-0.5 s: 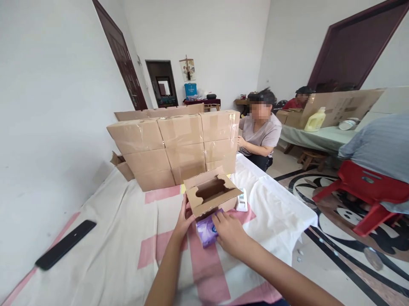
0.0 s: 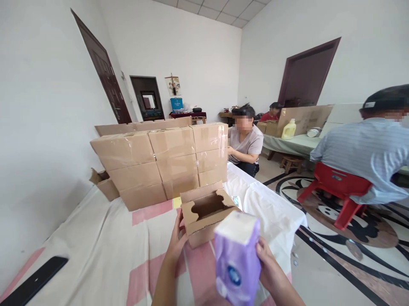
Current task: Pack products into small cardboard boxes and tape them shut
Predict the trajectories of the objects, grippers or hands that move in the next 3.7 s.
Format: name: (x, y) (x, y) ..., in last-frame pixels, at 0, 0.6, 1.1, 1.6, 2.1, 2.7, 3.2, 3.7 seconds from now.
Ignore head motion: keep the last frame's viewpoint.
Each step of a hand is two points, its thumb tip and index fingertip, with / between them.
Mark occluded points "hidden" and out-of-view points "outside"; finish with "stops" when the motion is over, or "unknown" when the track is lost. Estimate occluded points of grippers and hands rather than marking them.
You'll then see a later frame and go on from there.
small cardboard box: (207, 214) (206, 215) (205, 218) (203, 217) (212, 232) (208, 223) (212, 222) (203, 229)
purple tissue pack: (220, 237) (240, 226) (236, 231) (237, 217) (206, 217) (206, 214) (205, 219) hidden
left hand: (190, 230)/(181, 210) (192, 229)/(182, 209) (195, 233)/(184, 210) (191, 233)/(182, 211) (185, 237)/(181, 211) (187, 237)/(183, 211) (189, 235)/(181, 212) (183, 235)/(175, 219)

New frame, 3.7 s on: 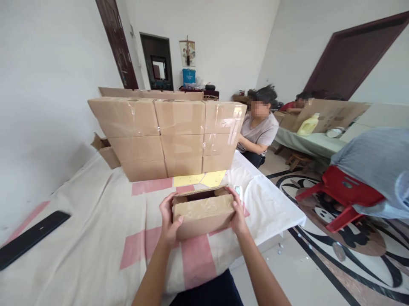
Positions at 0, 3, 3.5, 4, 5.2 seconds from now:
small cardboard box: (203, 212) (204, 215) (205, 213) (200, 212) (198, 198)
right hand: (238, 199)/(228, 187) (239, 207)/(230, 197) (238, 208)/(230, 198) (255, 198)/(249, 200) (242, 188)/(240, 187)

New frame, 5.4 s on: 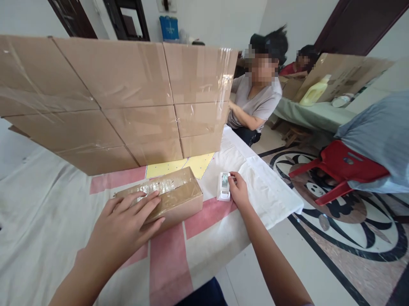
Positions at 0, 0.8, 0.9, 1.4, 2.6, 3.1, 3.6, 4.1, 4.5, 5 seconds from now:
small cardboard box: (165, 201) (155, 207) stops
left hand: (161, 214)/(161, 200) (228, 198)/(225, 187) (228, 198)/(224, 189) (231, 190)/(228, 192) (223, 183)/(222, 191) (230, 185)/(228, 189) (231, 181)/(227, 187) (230, 189)/(228, 194) (227, 197)/(223, 206) (226, 197)/(222, 205)

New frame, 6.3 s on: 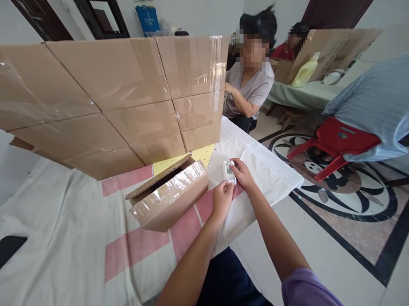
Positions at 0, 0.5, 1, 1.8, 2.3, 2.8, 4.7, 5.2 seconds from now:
right hand: (230, 165)/(229, 161) (231, 164)/(229, 160) (231, 162)/(229, 163) (231, 164)/(230, 165) (220, 161)/(219, 166) (220, 161)/(221, 168) (220, 161)/(217, 163) (219, 160)/(216, 163)

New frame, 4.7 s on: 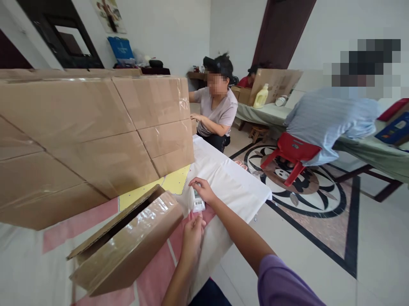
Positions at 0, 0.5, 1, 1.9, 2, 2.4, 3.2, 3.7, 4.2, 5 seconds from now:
small cardboard box: (128, 242) (128, 242) (128, 242) (128, 242) (128, 242) (128, 242) (121, 230) (124, 229) (129, 227) (127, 230)
strip of clear tape: (194, 213) (196, 208) (195, 207) (188, 232) (181, 251) (141, 296) (117, 228) (119, 225) (128, 220) (126, 223)
left hand: (203, 212)/(203, 227) (199, 206)/(199, 217) (196, 207)/(198, 216) (183, 247)/(191, 247) (173, 267)/(186, 264) (120, 304)/(132, 287) (125, 245)/(130, 225) (124, 251)/(125, 235) (124, 249)/(132, 229) (123, 249)/(132, 237)
right hand: (192, 184)/(190, 186) (191, 184)/(189, 186) (191, 184)/(188, 187) (196, 224)/(189, 225) (186, 258)/(181, 259) (157, 295)/outside (110, 221)/(124, 226) (113, 221)/(128, 221) (130, 221)/(134, 223) (133, 216)/(139, 207)

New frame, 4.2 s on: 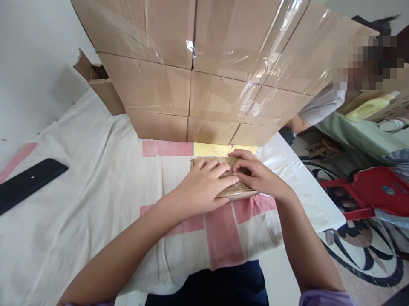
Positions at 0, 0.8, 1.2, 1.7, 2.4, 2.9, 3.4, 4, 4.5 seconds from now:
small cardboard box: (226, 178) (224, 179) (231, 183) (218, 192) (326, 156) (288, 140) stops
left hand: (227, 195)/(236, 182) (228, 195)/(231, 188) (229, 186)/(225, 177) (202, 157)/(203, 157) (211, 179)/(201, 184) (209, 178)/(200, 182) (208, 178)/(200, 180) (207, 178)/(200, 182) (164, 144)/(163, 152)
right hand: (234, 174)/(234, 177) (231, 170)/(245, 166) (260, 168)/(260, 153) (241, 220)/(257, 178) (328, 172)/(366, 171) (282, 143)/(307, 144) unknown

